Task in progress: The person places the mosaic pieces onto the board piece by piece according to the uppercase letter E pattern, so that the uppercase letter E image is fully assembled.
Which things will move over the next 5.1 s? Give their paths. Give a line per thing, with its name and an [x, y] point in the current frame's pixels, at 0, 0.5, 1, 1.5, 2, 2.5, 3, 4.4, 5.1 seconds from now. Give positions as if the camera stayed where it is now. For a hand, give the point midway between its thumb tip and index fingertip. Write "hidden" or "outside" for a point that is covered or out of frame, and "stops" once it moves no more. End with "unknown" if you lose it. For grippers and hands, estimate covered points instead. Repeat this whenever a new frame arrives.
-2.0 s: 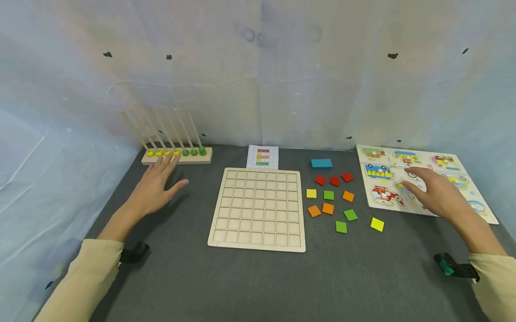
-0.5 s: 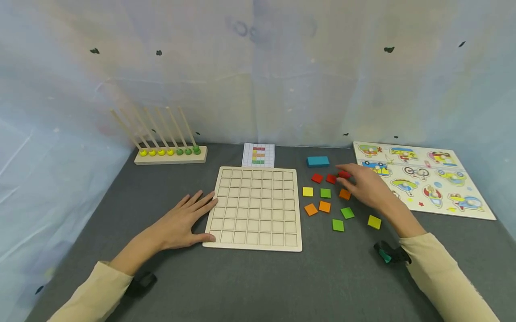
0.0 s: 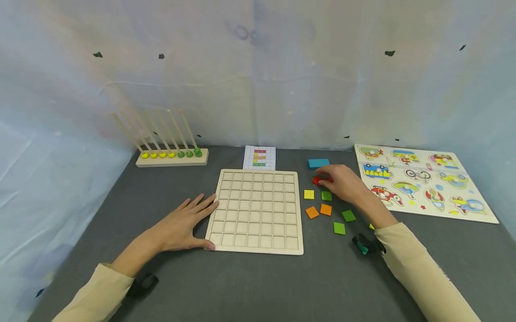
red square tile: [316, 181] [315, 182] [313, 183] [295, 177] [274, 182] [254, 183] [246, 186] stops
right hand: [315, 178] [309, 179] [309, 176] [291, 173] [267, 177] [247, 179] [240, 181] [310, 172] [341, 177]

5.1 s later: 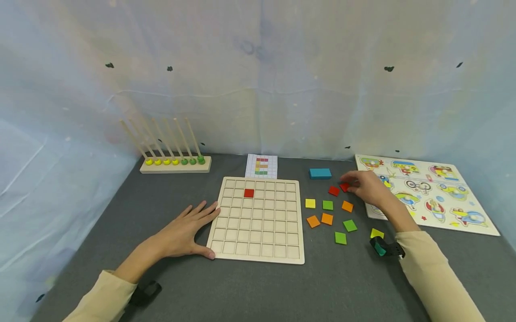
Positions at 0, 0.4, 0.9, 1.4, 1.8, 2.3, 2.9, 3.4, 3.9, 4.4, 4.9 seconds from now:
red square tile: [344, 188] [345, 187] [344, 189] [330, 188] [318, 190] [305, 188] [277, 189] [260, 194] stops
right hand: [342, 185] [342, 185] [343, 184] [328, 184] [315, 185] [301, 184] [273, 185] [255, 189] [255, 191] [271, 187] [309, 184]

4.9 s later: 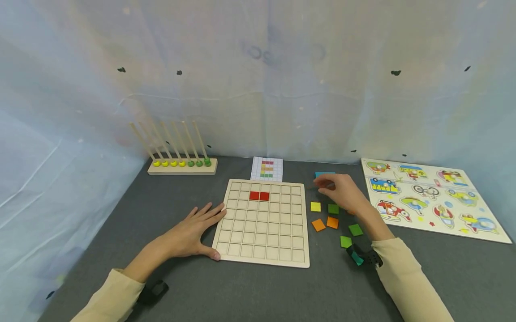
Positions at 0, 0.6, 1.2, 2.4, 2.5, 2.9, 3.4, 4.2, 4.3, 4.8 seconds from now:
red square tile: [339, 194] [339, 194] [332, 194] [292, 194] [288, 194] [276, 196] stops
right hand: [314, 187] [335, 193] [329, 189] [284, 189] [280, 190] [268, 191] [267, 193] [268, 195] [270, 193] [302, 193]

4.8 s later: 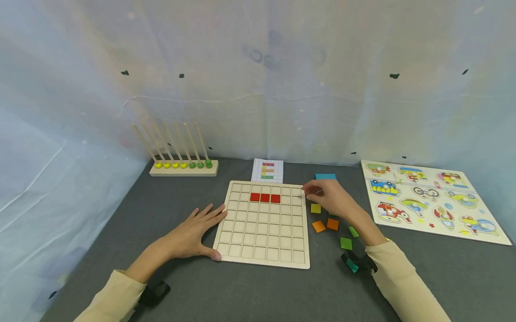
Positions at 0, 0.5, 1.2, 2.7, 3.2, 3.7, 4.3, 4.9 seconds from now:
yellow square tile: [315, 208] [316, 208] [302, 206] [256, 205] stops
right hand: [302, 194] [310, 207] [297, 200] [249, 201] [246, 201] [252, 202] [297, 201] [341, 204]

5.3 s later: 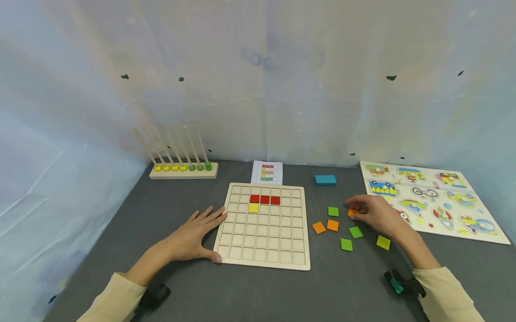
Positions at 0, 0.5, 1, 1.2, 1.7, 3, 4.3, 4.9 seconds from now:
orange square tile: [353, 212] [351, 211] [340, 206] [330, 205] [302, 203] [251, 217] stops
right hand: [346, 211] [345, 209] [334, 201] [326, 200] [296, 200] [243, 212] [249, 212] [287, 214]

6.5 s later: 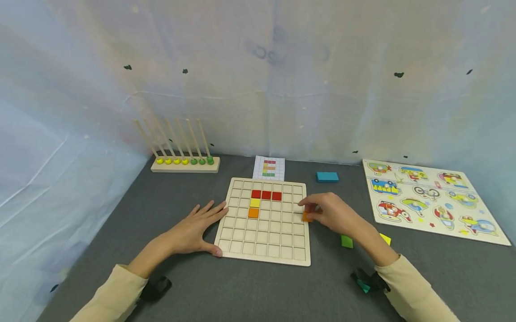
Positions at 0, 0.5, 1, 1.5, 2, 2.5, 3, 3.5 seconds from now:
orange square tile: [307, 216] [289, 214] [272, 212] [264, 214] stops
right hand: [301, 213] [283, 210] [264, 208] [257, 209] [258, 210] [288, 208] [327, 214] [329, 223]

